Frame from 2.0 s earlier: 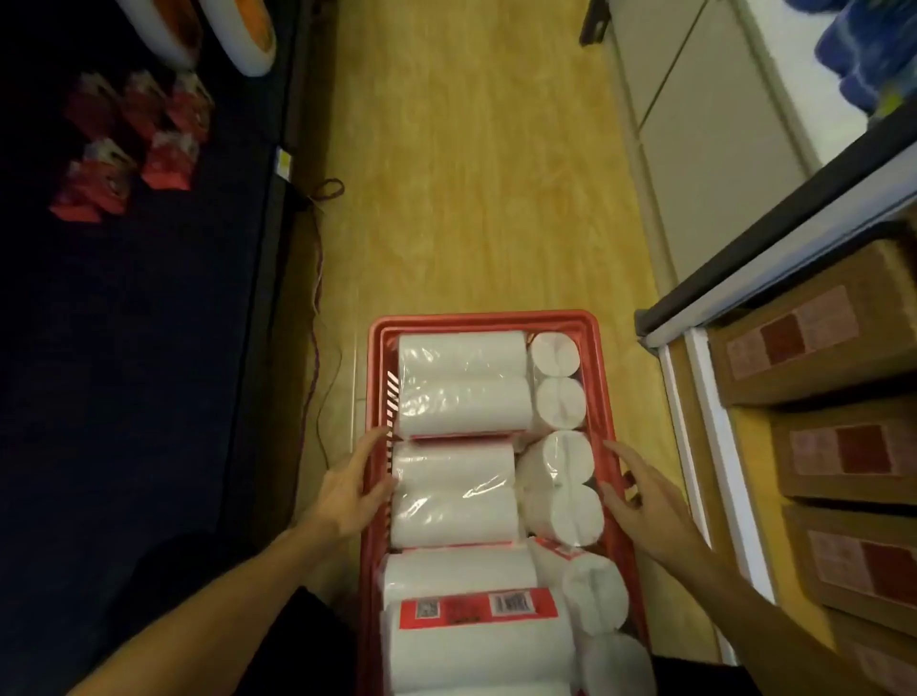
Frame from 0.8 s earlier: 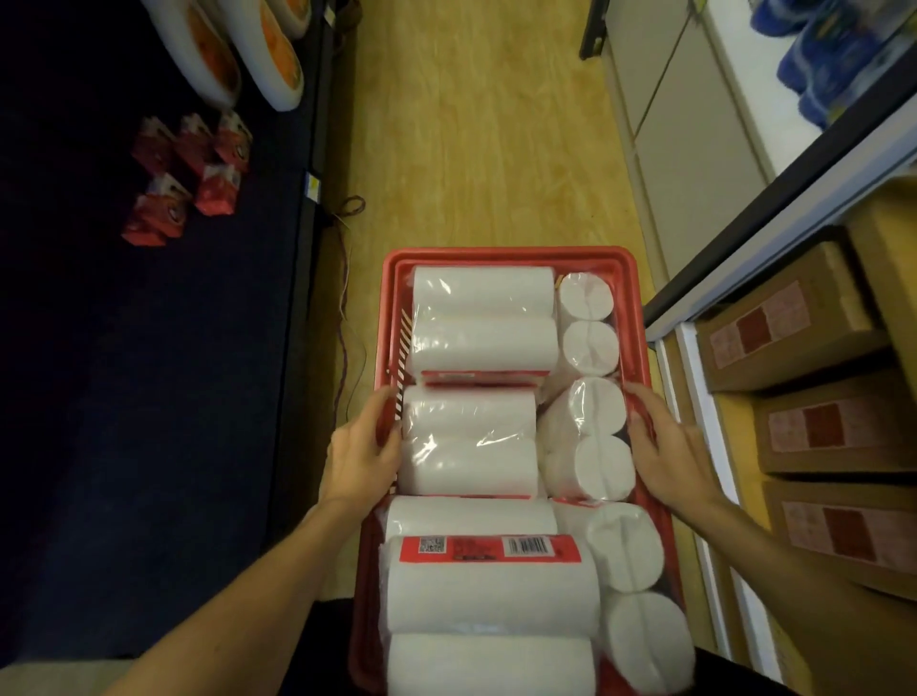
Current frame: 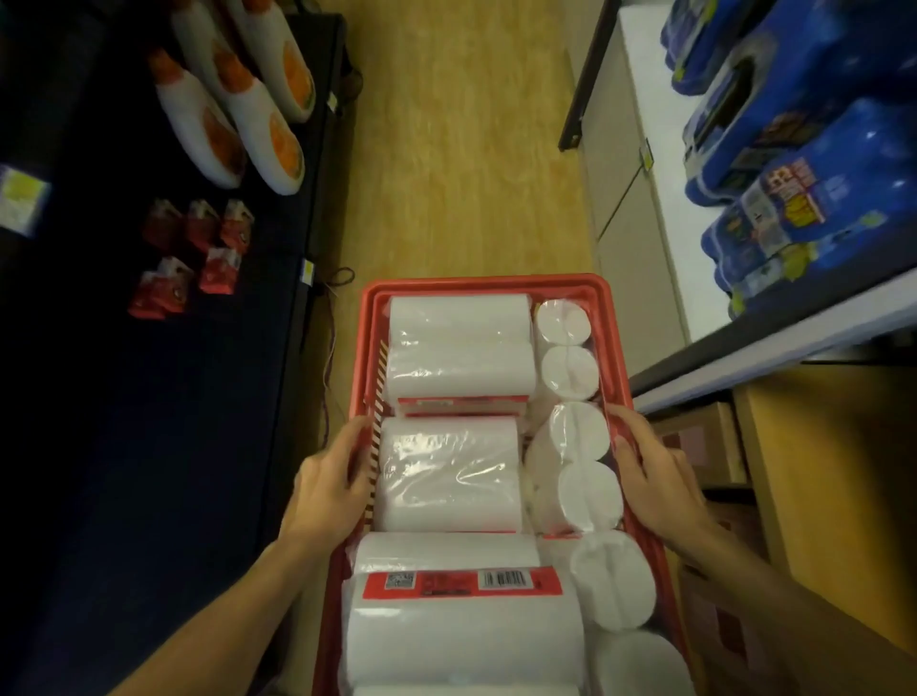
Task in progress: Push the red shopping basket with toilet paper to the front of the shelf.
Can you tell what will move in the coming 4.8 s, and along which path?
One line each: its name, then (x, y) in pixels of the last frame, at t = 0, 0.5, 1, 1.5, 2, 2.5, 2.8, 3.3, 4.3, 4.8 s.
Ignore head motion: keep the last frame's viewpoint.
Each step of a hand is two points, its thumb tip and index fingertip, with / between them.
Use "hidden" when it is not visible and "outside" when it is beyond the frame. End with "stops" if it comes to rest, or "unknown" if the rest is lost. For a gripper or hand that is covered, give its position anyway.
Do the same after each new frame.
red shopping basket: (496, 517) (465, 336) (497, 192) (456, 78) outside outside outside outside outside outside
two-roll toilet paper pack: (460, 352) (449, 219) (466, 101) (431, 20) outside outside outside outside outside outside
two-roll toilet paper pack: (464, 649) (426, 446) (482, 255) (440, 111) outside outside outside outside outside outside
two-roll toilet paper pack: (566, 349) (547, 223) (557, 95) (508, 10) outside outside outside outside outside outside
left hand: (374, 454)/(370, 413) (355, 293)/(359, 258) (394, 160)/(396, 137) (369, 67)/(367, 48) outside outside outside outside outside unknown
right hand: (617, 438)/(609, 409) (583, 297)/(578, 276) (596, 148)/(593, 135) (537, 28)/(542, 44) outside outside outside outside outside unknown

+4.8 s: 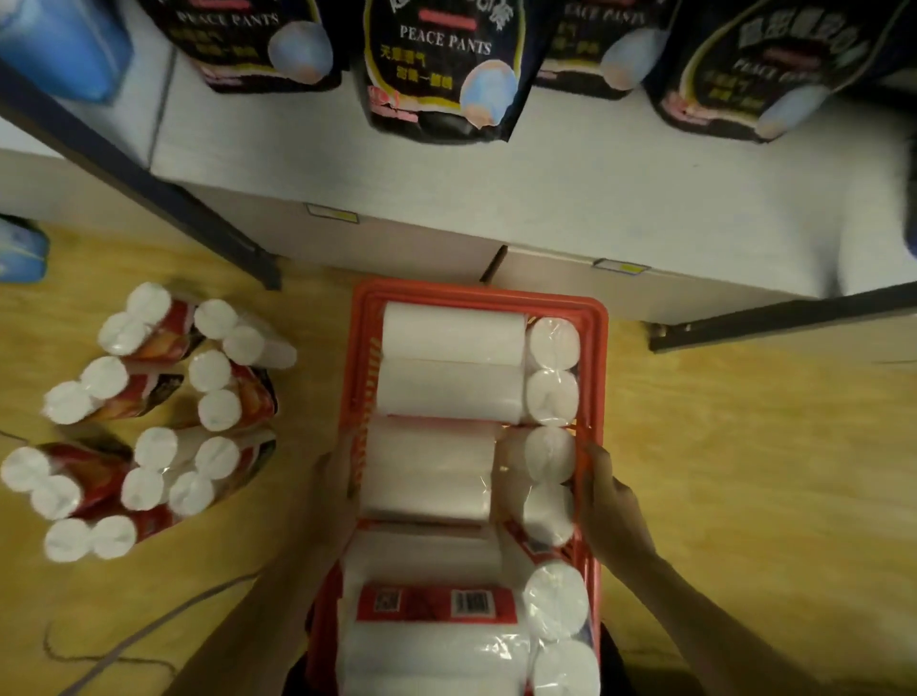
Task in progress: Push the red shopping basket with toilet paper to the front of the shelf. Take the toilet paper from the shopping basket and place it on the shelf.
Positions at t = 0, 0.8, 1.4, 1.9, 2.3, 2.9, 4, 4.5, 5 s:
red shopping basket: (403, 463) (506, 429) (487, 435) stops
two-roll toilet paper pack: (403, 345) (483, 351) (488, 355) (488, 355) (488, 354) (494, 364) hidden hidden hidden
two-roll toilet paper pack: (412, 617) (452, 559) (456, 556) (454, 555) (456, 556) (458, 546) hidden hidden hidden
two-roll toilet paper pack: (501, 338) (560, 366) (561, 374) (561, 374) (561, 374) (561, 374) (561, 374) (561, 374) hidden

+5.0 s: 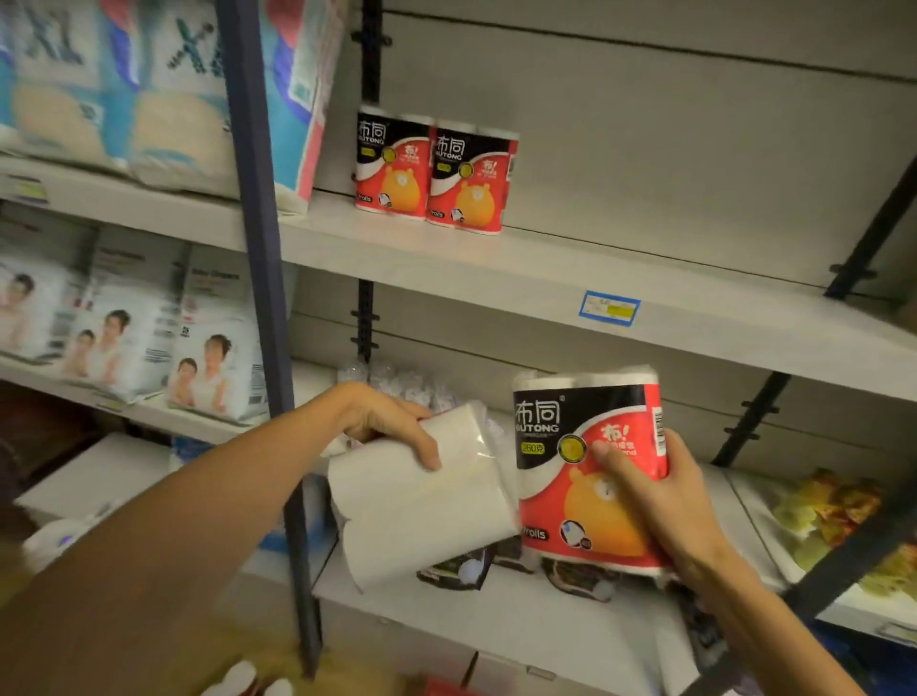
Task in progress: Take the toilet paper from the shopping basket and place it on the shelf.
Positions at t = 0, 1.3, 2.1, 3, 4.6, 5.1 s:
two-roll toilet paper pack: (592, 471) (570, 173) (544, 187) (561, 184) stops
two-roll toilet paper pack: (423, 495) (432, 190) (426, 171) (584, 220) (580, 206) (722, 146)
left hand: (435, 479)/(449, 447) (429, 135)/(413, 158) (418, 124)/(412, 142) (562, 235)/(582, 199) unknown
right hand: (596, 451)/(616, 429) (577, 153)/(616, 159) (551, 195)/(585, 182) (668, 209)/(675, 199) (655, 116)/(648, 141) (732, 126)/(801, 70)

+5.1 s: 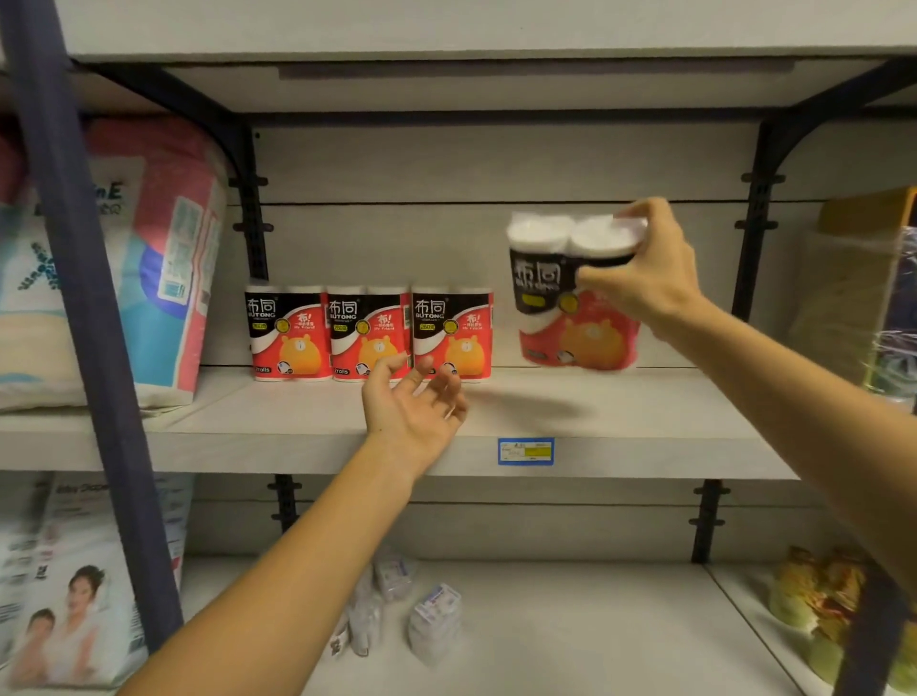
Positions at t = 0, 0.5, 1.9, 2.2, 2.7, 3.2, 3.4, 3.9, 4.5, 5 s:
two-roll toilet paper pack: (576, 291) (559, 341) (532, 331) (540, 335) (540, 335) hidden hidden hidden hidden hidden
left hand: (420, 357)/(439, 362) (407, 331)/(425, 336) (436, 323)/(450, 329) (503, 344)/(517, 351) (526, 524)/(542, 533) outside outside outside outside outside
right hand: (577, 277)/(617, 226) (563, 320)/(586, 286) (537, 353)/(548, 338) (559, 331)/(555, 332) (592, 498)/(589, 499) outside outside outside outside outside

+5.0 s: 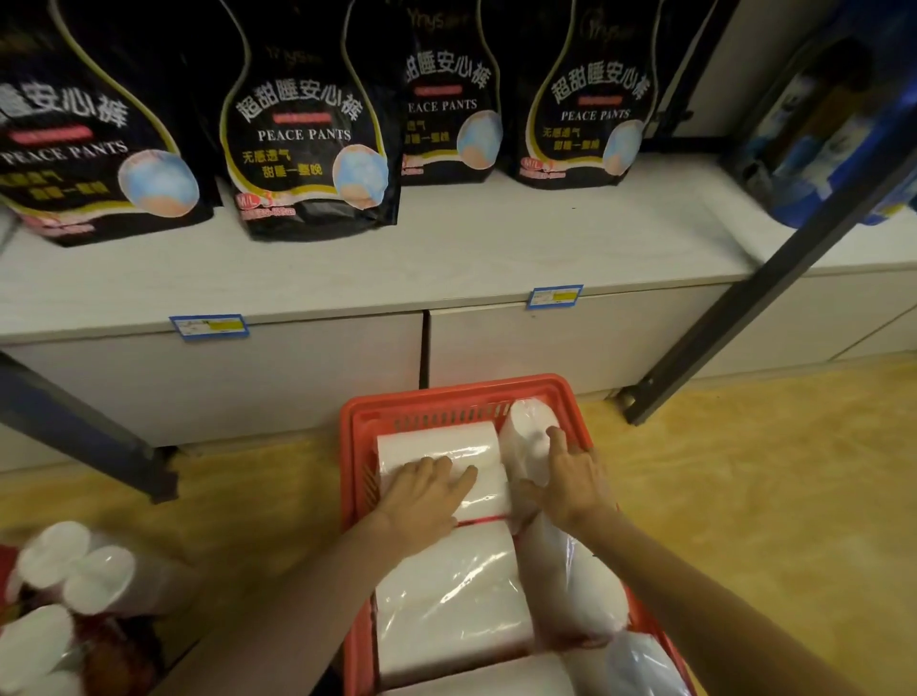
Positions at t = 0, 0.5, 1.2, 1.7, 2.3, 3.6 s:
two-roll toilet paper pack: (444, 474) (440, 468) (441, 469) (435, 439) (404, 423) hidden
two-roll toilet paper pack: (530, 448) (524, 443) (521, 439) (521, 442) (557, 400) hidden
left hand: (446, 529)/(465, 473) (457, 511)/(501, 499) (452, 506)/(477, 484) (418, 486)/(443, 422) (421, 444)/(421, 348) unknown
right hand: (518, 471)/(547, 433) (510, 473)/(524, 435) (502, 482)/(526, 424) (510, 480)/(525, 426) (592, 364)/(648, 319) unknown

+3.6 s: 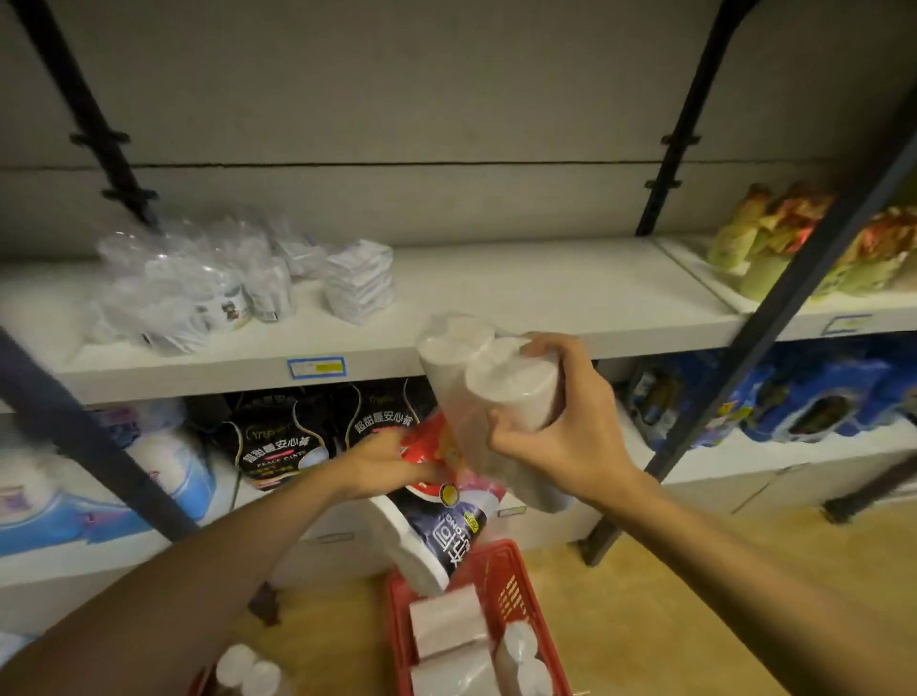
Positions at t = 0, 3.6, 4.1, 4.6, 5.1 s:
two-roll toilet paper pack: (434, 502) outside outside outside outside
two-roll toilet paper pack: (502, 409) hidden outside outside outside
left hand: (447, 486)/(449, 462) outside outside outside outside

